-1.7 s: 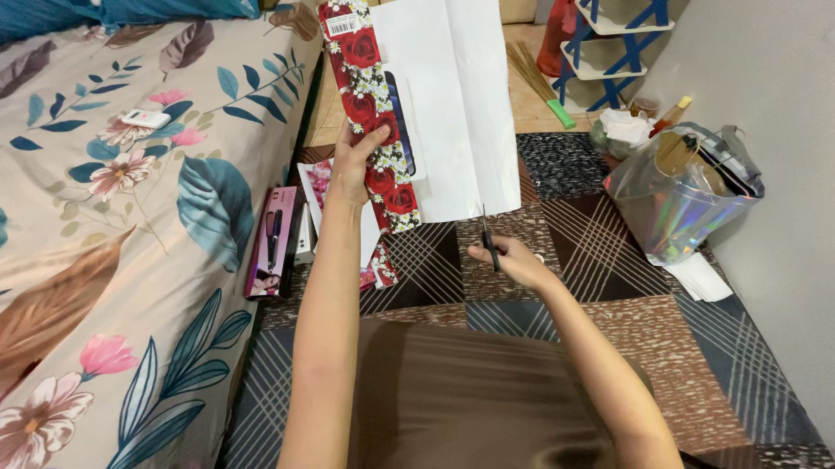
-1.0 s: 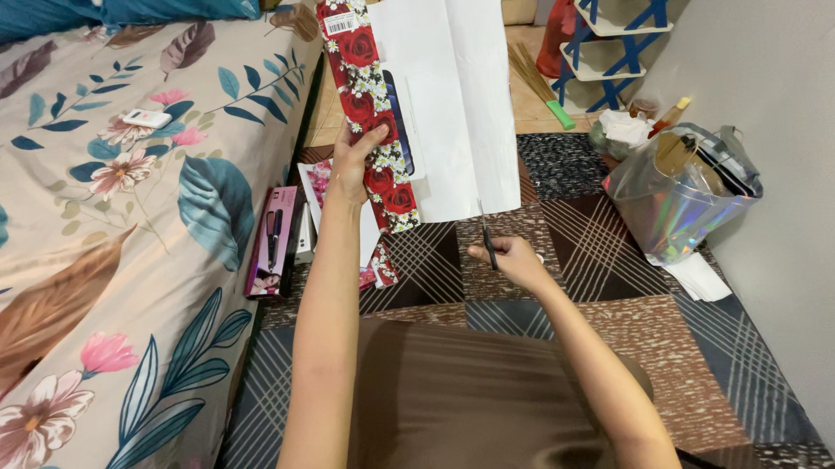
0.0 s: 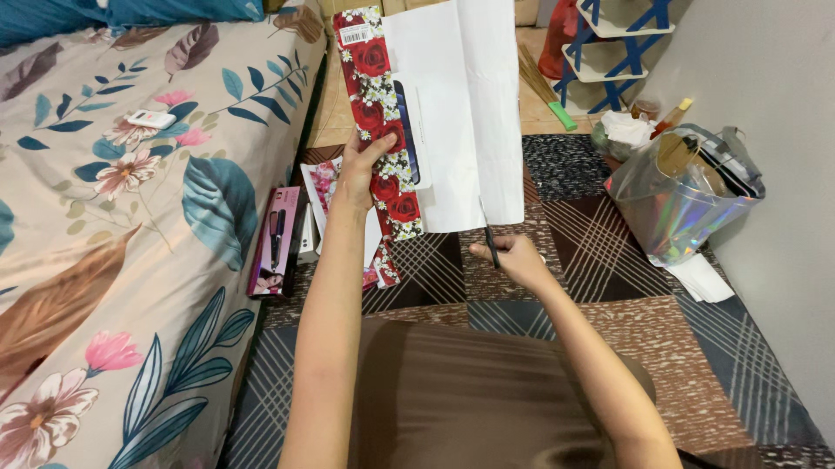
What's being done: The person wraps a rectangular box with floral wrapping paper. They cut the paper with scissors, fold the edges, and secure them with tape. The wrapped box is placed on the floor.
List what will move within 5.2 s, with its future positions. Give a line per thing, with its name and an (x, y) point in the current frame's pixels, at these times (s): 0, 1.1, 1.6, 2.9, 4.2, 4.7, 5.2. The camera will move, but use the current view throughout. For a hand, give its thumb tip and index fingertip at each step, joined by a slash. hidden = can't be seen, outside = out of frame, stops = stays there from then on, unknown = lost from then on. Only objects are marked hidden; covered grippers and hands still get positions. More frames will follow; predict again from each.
rose-patterned wrapping paper sheet: (433, 120) (436, 123) (447, 133) (455, 124) (459, 153) (462, 171) (459, 170)
white and dark blue phone box: (406, 133) (409, 136) (420, 144) (435, 132) (440, 157) (442, 174) (440, 173)
black and green scissors: (491, 238) (492, 239) (492, 237) (496, 210) (489, 229) (487, 238) (486, 238)
left hand: (393, 138)/(383, 112) (395, 141)/(386, 115) (404, 147)/(396, 120) (424, 132)/(415, 110) (431, 158)/(423, 136) (433, 176)/(425, 155) (431, 173)/(424, 153)
right hand: (473, 249)/(486, 259) (475, 249)/(487, 259) (473, 248)/(482, 253) (479, 214)/(491, 203) (474, 230)/(483, 251) (472, 242)/(481, 261) (471, 243)/(480, 260)

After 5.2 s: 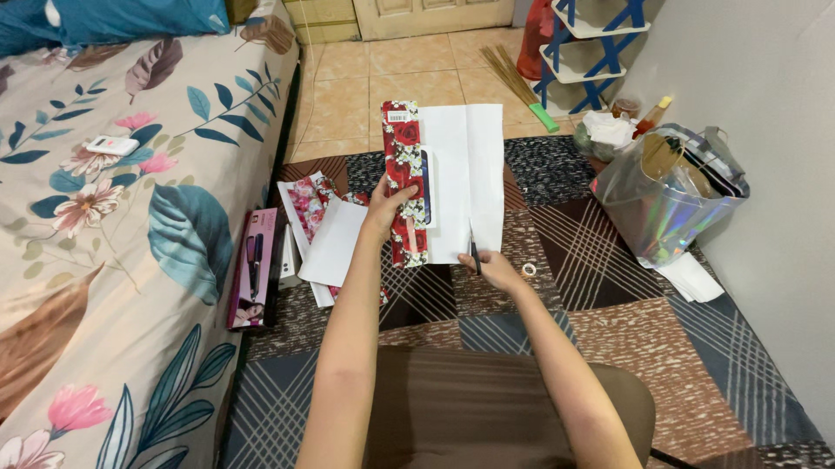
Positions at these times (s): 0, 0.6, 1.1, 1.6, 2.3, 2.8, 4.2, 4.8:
rose-patterned wrapping paper sheet: (444, 184) (442, 183) (446, 181) (448, 184) (452, 186) (455, 191) (459, 198) (464, 227)
white and dark blue phone box: (424, 188) (423, 188) (425, 187) (429, 190) (431, 193) (434, 196) (439, 205) (448, 233)
black and green scissors: (475, 250) (475, 249) (477, 246) (478, 242) (479, 241) (480, 238) (484, 236) (488, 257)
left hand: (415, 189)/(406, 167) (414, 190)/(405, 168) (417, 189)/(408, 168) (418, 191)/(410, 170) (422, 195)/(412, 170) (425, 199)/(415, 173) (431, 207)/(420, 181) (439, 234)/(428, 208)
right hand: (460, 257)/(470, 272) (461, 257)/(474, 273) (463, 254)/(469, 261) (464, 249)/(469, 258) (464, 246)/(470, 258) (466, 244)/(472, 258) (470, 242)/(478, 257) (474, 259)/(480, 274)

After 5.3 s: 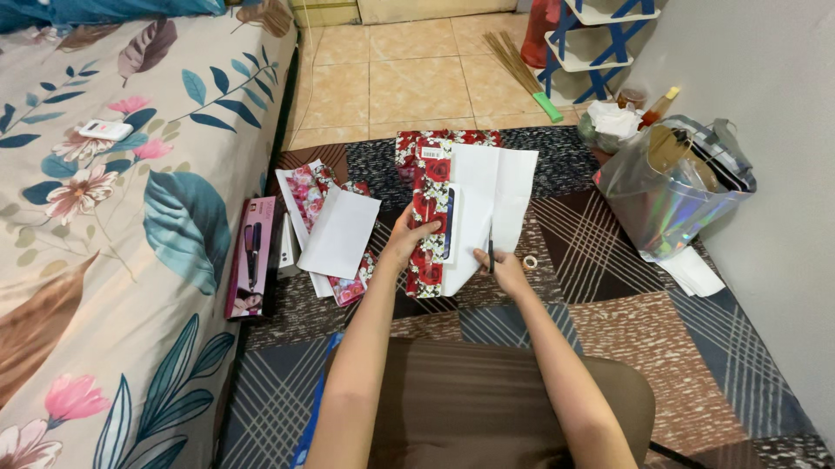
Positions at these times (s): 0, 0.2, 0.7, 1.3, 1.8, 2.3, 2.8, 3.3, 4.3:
rose-patterned wrapping paper sheet: (465, 220) (463, 222) (464, 223) (464, 223) (464, 224) (466, 229) (465, 231) (464, 235) (460, 240)
white and dark blue phone box: (447, 224) (449, 226) (450, 227) (451, 227) (452, 230) (455, 232) (455, 235) (456, 239) (456, 246)
black and green scissors: (491, 249) (492, 246) (493, 245) (495, 243) (498, 242) (502, 240) (503, 238) stops
left hand: (439, 225)/(429, 199) (441, 228)/(426, 199) (441, 228)/(426, 199) (441, 228)/(426, 200) (443, 231)/(431, 201) (445, 234)/(435, 203) (445, 236)/(434, 205) (447, 240)/(440, 210) (447, 247)/(438, 215)
right hand: (477, 252)/(481, 266) (478, 252)/(484, 264) (479, 249)/(482, 262) (482, 247)/(486, 262) (485, 246)/(491, 261) (488, 244)/(490, 257) (487, 242)/(495, 261) (490, 240)/(498, 261) (494, 236)/(501, 256)

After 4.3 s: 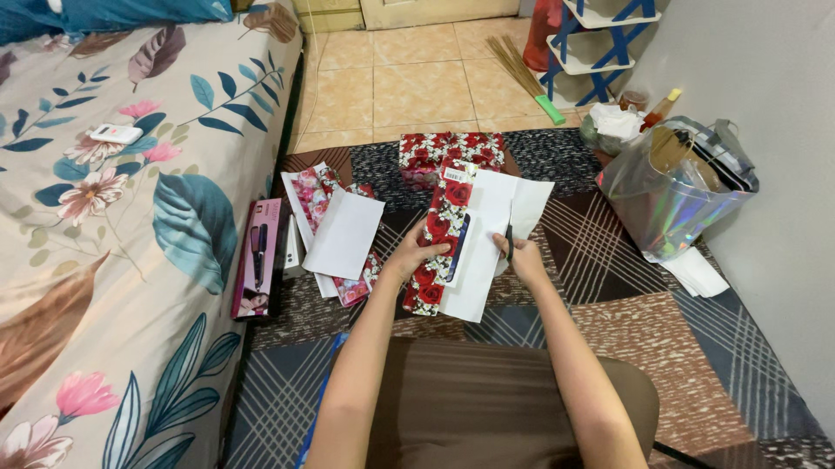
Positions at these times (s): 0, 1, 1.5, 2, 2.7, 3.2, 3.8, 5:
rose-patterned wrapping paper sheet: (462, 241) (461, 244) (457, 249) (453, 249) (415, 236) (380, 219) (381, 219) (428, 269)
white and dark blue phone box: (458, 248) (457, 254) (454, 262) (452, 262) (407, 242) (374, 217) (375, 219) (438, 265)
black and green scissors: (509, 234) (512, 229) (512, 225) (508, 222) (556, 255) (538, 285) stops
narrow strip of rose-patterned paper: hidden hidden hidden hidden (477, 214) (477, 214) (506, 239) (516, 246)
left hand: (449, 248)/(440, 216) (448, 255)/(442, 222) (447, 262)/(440, 227) (444, 263)/(439, 230) (397, 245)/(391, 227) (368, 223)/(358, 218) (367, 224)/(358, 217) (428, 268)/(428, 245)
right hand: (496, 238)/(503, 258) (499, 233)/(501, 249) (498, 229)/(505, 250) (495, 226)/(502, 246) (554, 267)/(566, 264) (503, 256)/(515, 257) (473, 273)/(484, 249) (456, 301)/(446, 277)

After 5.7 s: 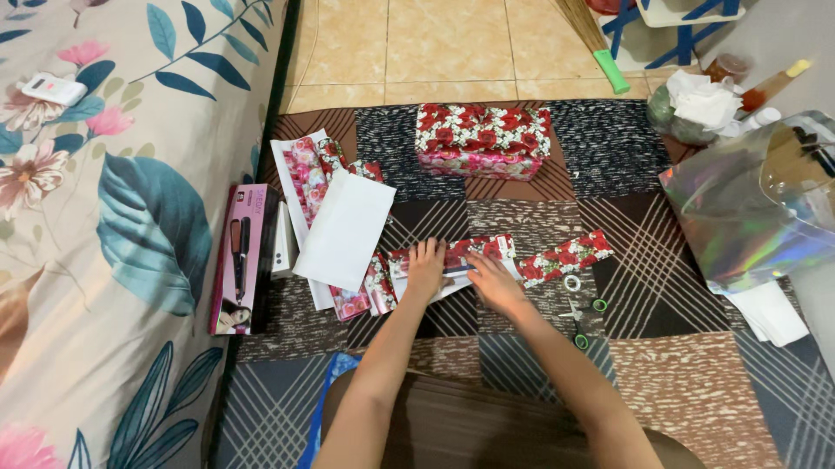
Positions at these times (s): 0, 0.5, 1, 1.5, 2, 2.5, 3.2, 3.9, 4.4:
left hand: (450, 284)/(441, 241) (435, 290)/(427, 262) (392, 293)/(397, 281) (392, 290)/(388, 285) (445, 262)/(435, 241) (464, 263)/(454, 240) stops
right hand: (474, 284)/(471, 275) (469, 268)/(467, 255) (473, 271)/(466, 261) (471, 267)/(469, 256) (472, 265)/(471, 259) (502, 239)/(509, 231) (504, 253)/(509, 253) (464, 267)/(461, 271) (459, 264)/(458, 270)

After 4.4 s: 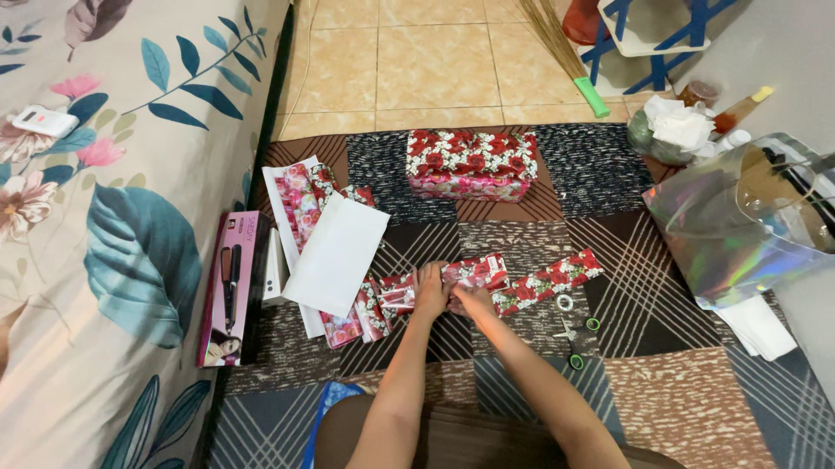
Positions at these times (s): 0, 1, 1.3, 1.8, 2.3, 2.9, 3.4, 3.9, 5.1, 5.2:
rose-patterned wrapping paper sheet: (444, 283) (447, 282) (448, 281) (451, 281) (450, 280) (449, 280) (449, 280) (448, 281) (511, 254) (502, 252)
left hand: (455, 282)/(445, 261) (458, 280)/(448, 261) (457, 279)/(448, 259) (443, 283)/(453, 258) (437, 287)/(445, 252) (446, 281)/(444, 253) (445, 280)/(443, 252) (446, 276)/(442, 251) (503, 248)/(500, 237) (498, 250)/(492, 237)
right hand: (449, 283)/(448, 289) (457, 284)/(452, 293) (468, 269)/(466, 272) (460, 271)/(462, 272) (456, 274)/(462, 271) (454, 276)/(463, 274) (450, 274)/(467, 273) (457, 274)/(483, 259) (519, 269)/(524, 245) (520, 277)/(520, 255)

